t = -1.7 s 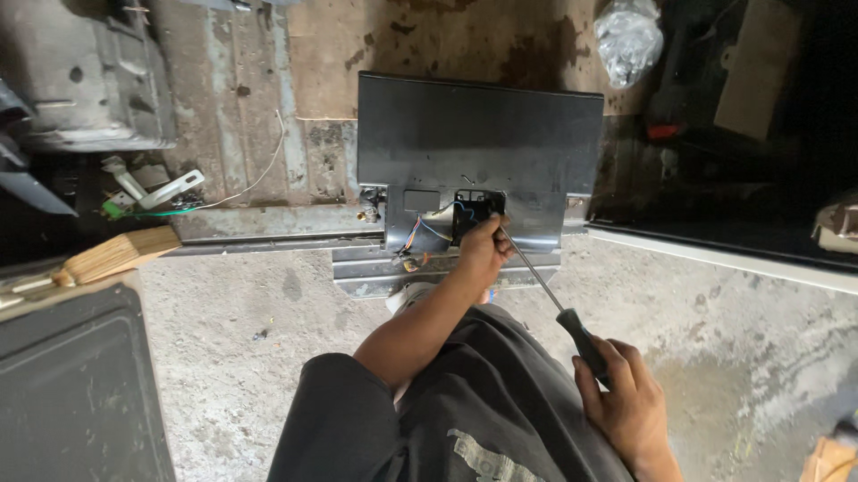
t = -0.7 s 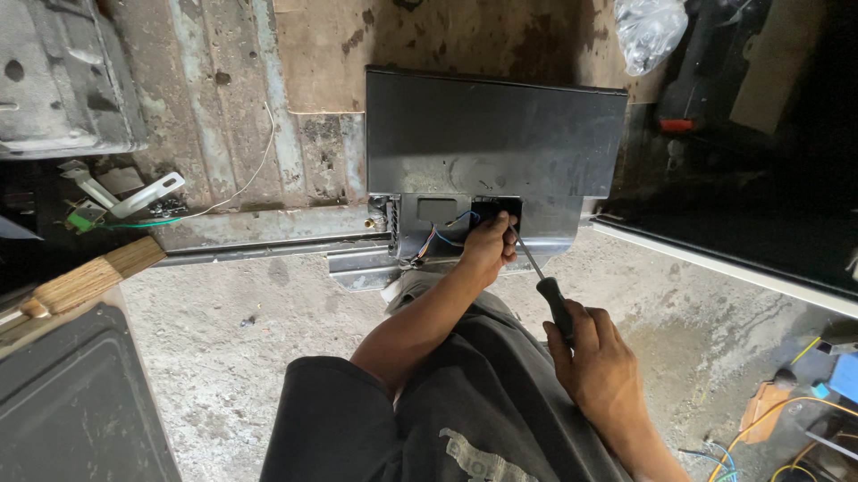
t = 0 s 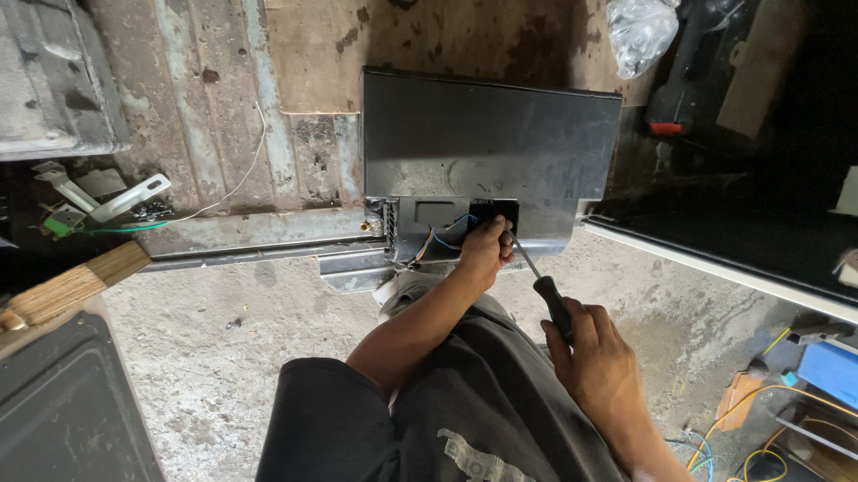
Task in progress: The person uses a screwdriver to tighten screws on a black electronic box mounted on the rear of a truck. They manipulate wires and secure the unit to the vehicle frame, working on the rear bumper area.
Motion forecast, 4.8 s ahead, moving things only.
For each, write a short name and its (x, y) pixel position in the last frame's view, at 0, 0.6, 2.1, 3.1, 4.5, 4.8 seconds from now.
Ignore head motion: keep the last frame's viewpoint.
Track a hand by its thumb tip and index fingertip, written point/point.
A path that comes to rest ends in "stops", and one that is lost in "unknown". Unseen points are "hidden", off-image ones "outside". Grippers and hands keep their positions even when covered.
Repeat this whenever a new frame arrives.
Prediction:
long screwdriver with black and teal handle: (539, 277) (545, 218) (522, 186) (538, 177) (538, 192) (533, 190)
left hand: (501, 218)/(510, 228) (527, 242)/(517, 241) (486, 169)/(476, 149) (341, 282)/(349, 281) (358, 252)/(360, 240) (366, 235)/(363, 226)
right hand: (547, 326)/(567, 301) (566, 238)/(585, 225) (532, 164)/(552, 149) (555, 184)/(564, 151) (577, 214)/(555, 193) (568, 208)/(558, 182)

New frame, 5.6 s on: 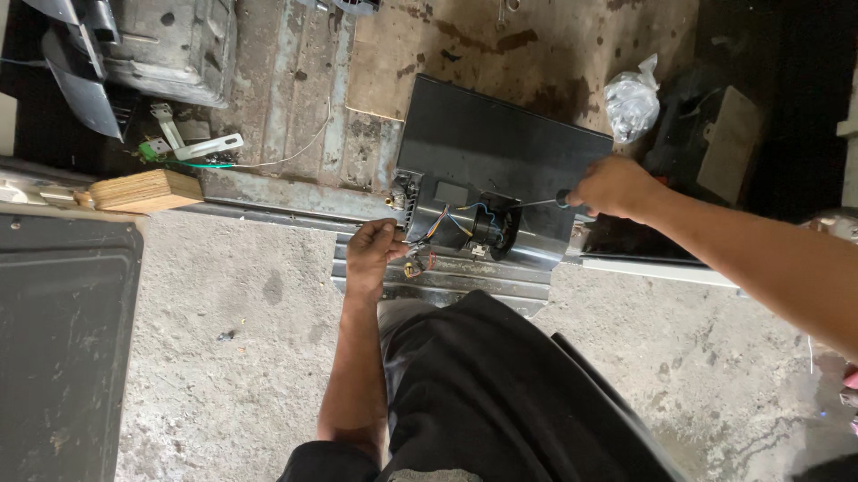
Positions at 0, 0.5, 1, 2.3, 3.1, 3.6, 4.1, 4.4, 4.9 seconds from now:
long screwdriver with black and teal handle: (555, 201) (546, 203) (538, 205) (512, 202) (554, 318) (574, 341) (546, 306) (530, 284) (522, 271)
left hand: (390, 227)/(395, 223) (398, 231)/(404, 228) (394, 228)/(400, 225) (426, 251)/(429, 246) (469, 226)/(474, 234) (506, 240)/(511, 247) (481, 229)/(491, 234) (474, 234)/(486, 236) (474, 235)/(487, 238)
right hand: (567, 204)/(585, 199) (565, 206)/(561, 192) (549, 212)/(555, 199) (545, 217)/(533, 206) (574, 358)/(584, 338) (604, 381)/(597, 368) (556, 349)/(569, 330) (538, 322)/(551, 304) (530, 307)/(543, 289)

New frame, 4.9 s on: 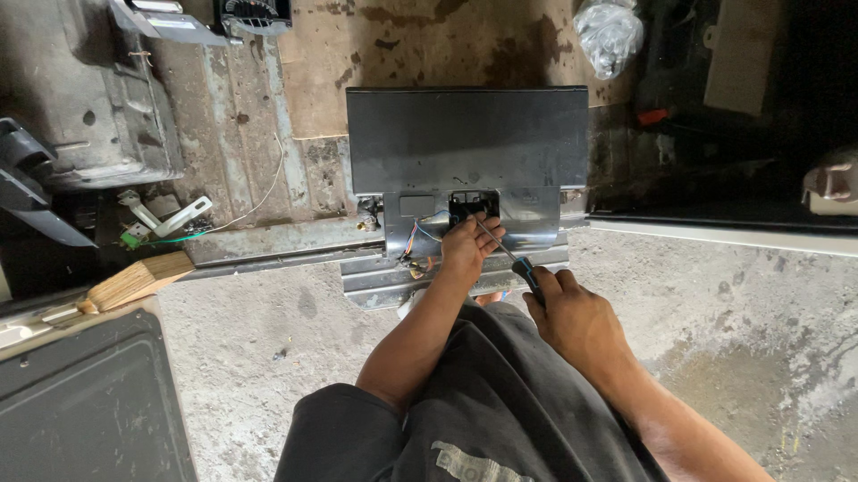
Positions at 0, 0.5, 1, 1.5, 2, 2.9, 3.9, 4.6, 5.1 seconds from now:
long screwdriver with black and teal handle: (515, 260) (497, 226) (474, 170) (473, 165) (490, 171) (515, 188) (507, 211) (517, 200) (503, 195)
left hand: (471, 217)/(486, 216) (485, 217)/(489, 219) (489, 185)/(475, 140) (484, 173)/(470, 143) (494, 184)/(482, 157) (353, 212)/(361, 200) (344, 175)/(333, 164) (314, 158)/(316, 161) (345, 181)/(345, 176)
right hand: (529, 297)/(541, 273) (533, 252)/(524, 242) (478, 182)/(501, 161) (486, 191)/(485, 142) (500, 147)/(525, 142) (520, 173)/(550, 178) (562, 231)/(523, 214) (528, 194)/(528, 196) (514, 203)/(518, 196)

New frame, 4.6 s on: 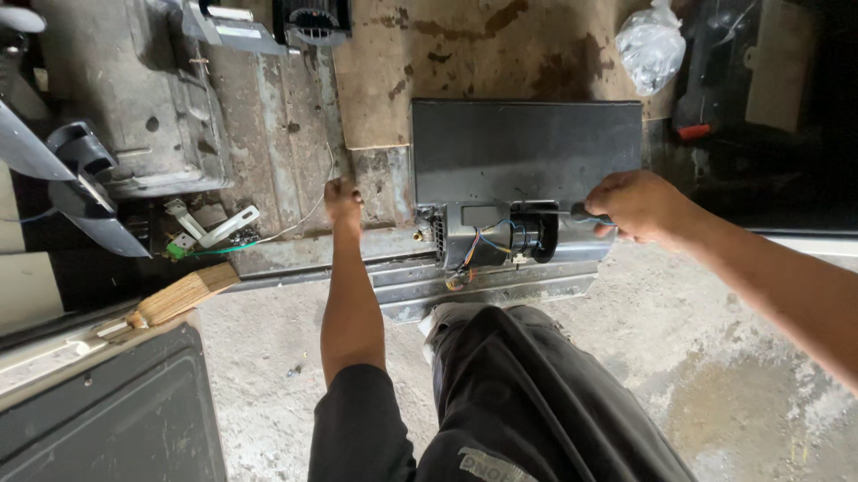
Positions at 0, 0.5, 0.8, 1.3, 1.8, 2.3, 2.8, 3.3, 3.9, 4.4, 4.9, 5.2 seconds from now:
long screwdriver with black and teal handle: (571, 212) (557, 206) (555, 215) (542, 202) (529, 196) (606, 203) (624, 206) (557, 200) (491, 271) (560, 315) (605, 355) (620, 354)
black box blower unit with wires: (523, 178) (523, 178) (523, 178) (523, 178) (523, 178) (523, 178) (519, 179) (513, 176) (458, 188) stops
left hand: (350, 169)/(350, 172) (381, 192)/(381, 188) (354, 194)/(355, 191) (437, 267)/(439, 274) (435, 258)/(443, 271) (433, 250)/(437, 269) (421, 236)/(440, 262) (405, 231)/(422, 254) (311, 193)/(319, 202) (471, 268)/(477, 262) (512, 276)/(516, 274) (540, 267)/(538, 273)
right hand: (585, 205)/(580, 208) (571, 214)/(571, 208) (606, 238)/(575, 216) (555, 204)/(559, 188) (543, 191)/(533, 144) (631, 203)/(626, 189) (598, 240)/(603, 209) (554, 246)/(566, 233) (507, 311)/(500, 288) (582, 356)/(575, 338) (626, 391)/(620, 374) (643, 381)/(630, 362)

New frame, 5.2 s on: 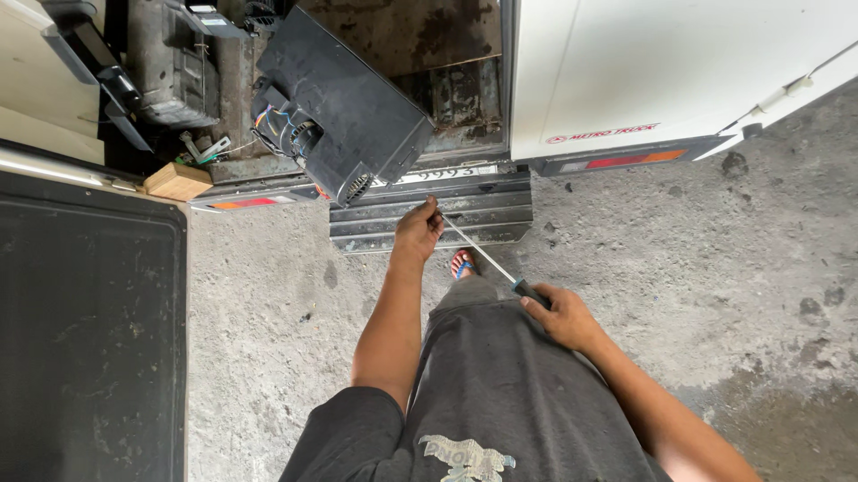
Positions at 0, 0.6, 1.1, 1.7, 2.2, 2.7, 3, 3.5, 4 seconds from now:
long screwdriver with black and teal handle: (509, 277) (508, 266) (497, 241) (526, 234) (497, 222) (473, 218) (477, 215) (479, 213) (485, 213)
left hand: (434, 191)/(437, 199) (437, 191)/(441, 202) (439, 179)/(443, 186) (445, 176)/(452, 181) (430, 160)/(436, 166) (426, 162)/(427, 157) (425, 162)/(424, 158) (437, 169)/(442, 171) (420, 159)/(417, 163)
right hand: (523, 302)/(529, 293) (524, 290)/(524, 278) (508, 255)/(508, 262) (547, 241)/(542, 252) (506, 234)/(514, 232) (479, 234)/(488, 230) (480, 230)/(487, 224) (478, 219)/(485, 216) (488, 223)/(494, 218)

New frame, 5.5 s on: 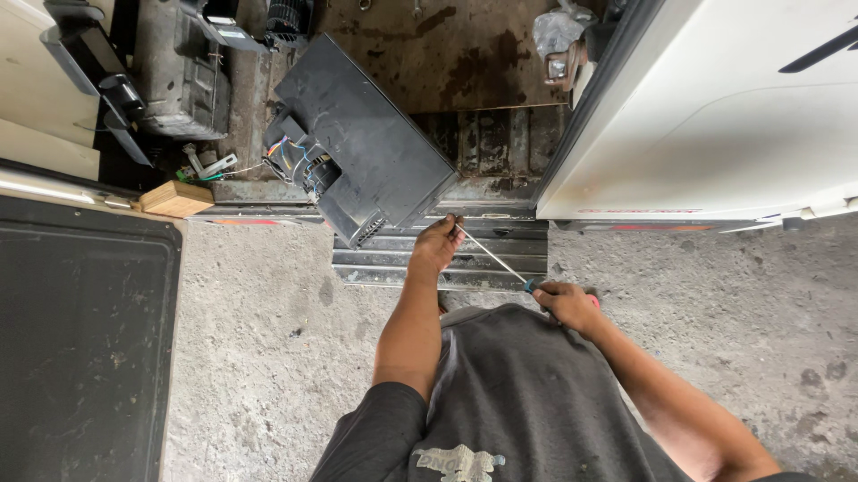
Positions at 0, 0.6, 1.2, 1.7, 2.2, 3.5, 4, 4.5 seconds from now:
long screwdriver with black and teal handle: (520, 278) (495, 267) (493, 268) (498, 264) (495, 265) (496, 266) (497, 262) (506, 255)
left hand: (453, 210)/(458, 213) (437, 192)/(440, 191) (446, 209)/(454, 207) (454, 205)/(454, 209) (439, 195)/(442, 196) stops
right hand: (530, 290)/(535, 291) (502, 276)/(506, 272) (497, 276)/(500, 273) (516, 278)/(515, 273) (516, 280)/(512, 278) (516, 287)/(514, 274) (523, 279)/(515, 275) (530, 274)/(529, 262)

